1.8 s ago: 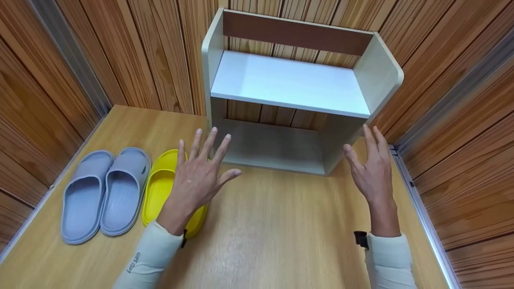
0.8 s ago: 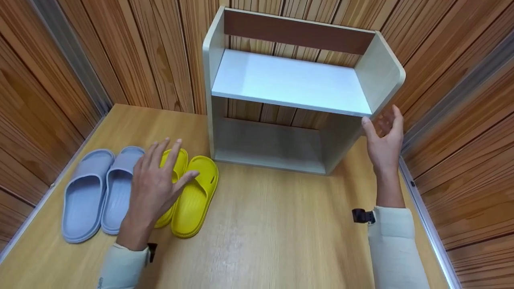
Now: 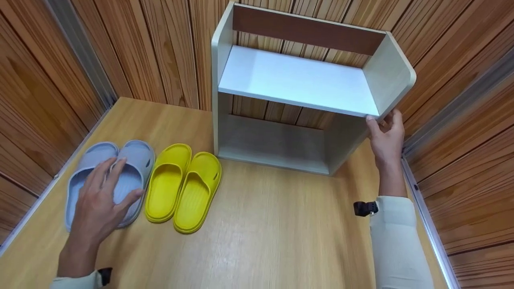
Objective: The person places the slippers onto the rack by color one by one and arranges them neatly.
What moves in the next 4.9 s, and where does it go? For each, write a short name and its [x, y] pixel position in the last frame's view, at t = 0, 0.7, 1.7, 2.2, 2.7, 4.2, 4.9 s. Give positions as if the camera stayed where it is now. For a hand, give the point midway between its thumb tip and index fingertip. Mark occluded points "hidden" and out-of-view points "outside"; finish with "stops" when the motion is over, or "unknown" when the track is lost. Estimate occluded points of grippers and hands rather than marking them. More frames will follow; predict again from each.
gray slipper: [89, 181] [89, 181] [89, 181] [89, 181] [93, 185] [83, 159] [109, 138]
left hand: [140, 174] [82, 187] [81, 209] [86, 210] [87, 215] [82, 193] [106, 177]

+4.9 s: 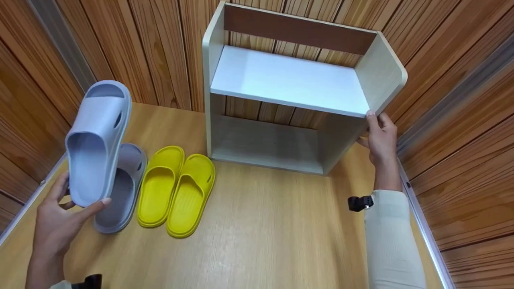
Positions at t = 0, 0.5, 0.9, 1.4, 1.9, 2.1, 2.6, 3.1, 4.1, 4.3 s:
gray slipper: [96, 142] [126, 134] [143, 131] [175, 130] [198, 129] [203, 126] [212, 111] [226, 95] [234, 72] [236, 67]
left hand: [95, 182] [117, 174] [128, 174] [155, 174] [175, 170] [180, 167] [190, 151] [205, 137] [226, 111] [229, 106]

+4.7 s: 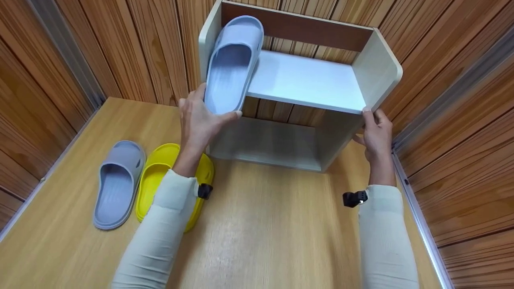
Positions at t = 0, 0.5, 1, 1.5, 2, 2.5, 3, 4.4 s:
left hand: [227, 98] [231, 93] [232, 93] [232, 93] [233, 90] [245, 94] [231, 107] [111, 133]

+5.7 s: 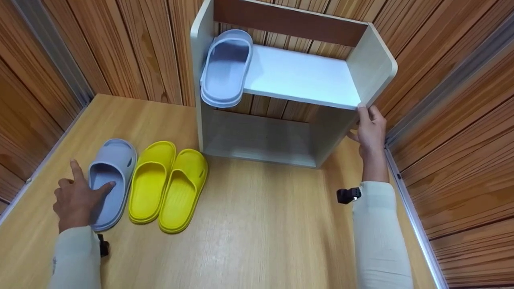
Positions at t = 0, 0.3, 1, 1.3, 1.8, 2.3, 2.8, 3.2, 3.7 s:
gray slipper: [112, 182] [112, 182] [109, 181] [108, 181] [110, 165] [112, 146] [122, 139] [144, 127] [176, 109]

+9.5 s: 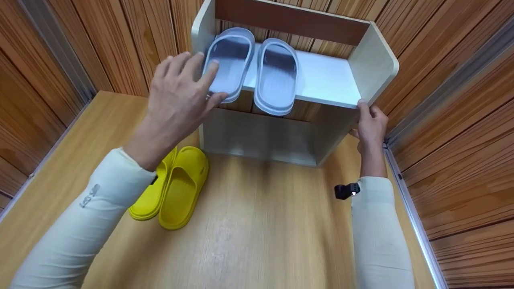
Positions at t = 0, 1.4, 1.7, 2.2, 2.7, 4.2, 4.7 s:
yellow slipper: [153, 191] [153, 191] [153, 191] [153, 191] [153, 191] [162, 162] [177, 162]
left hand: [225, 80] [159, 149] [154, 159] [148, 168] [141, 180] [139, 172] [153, 173]

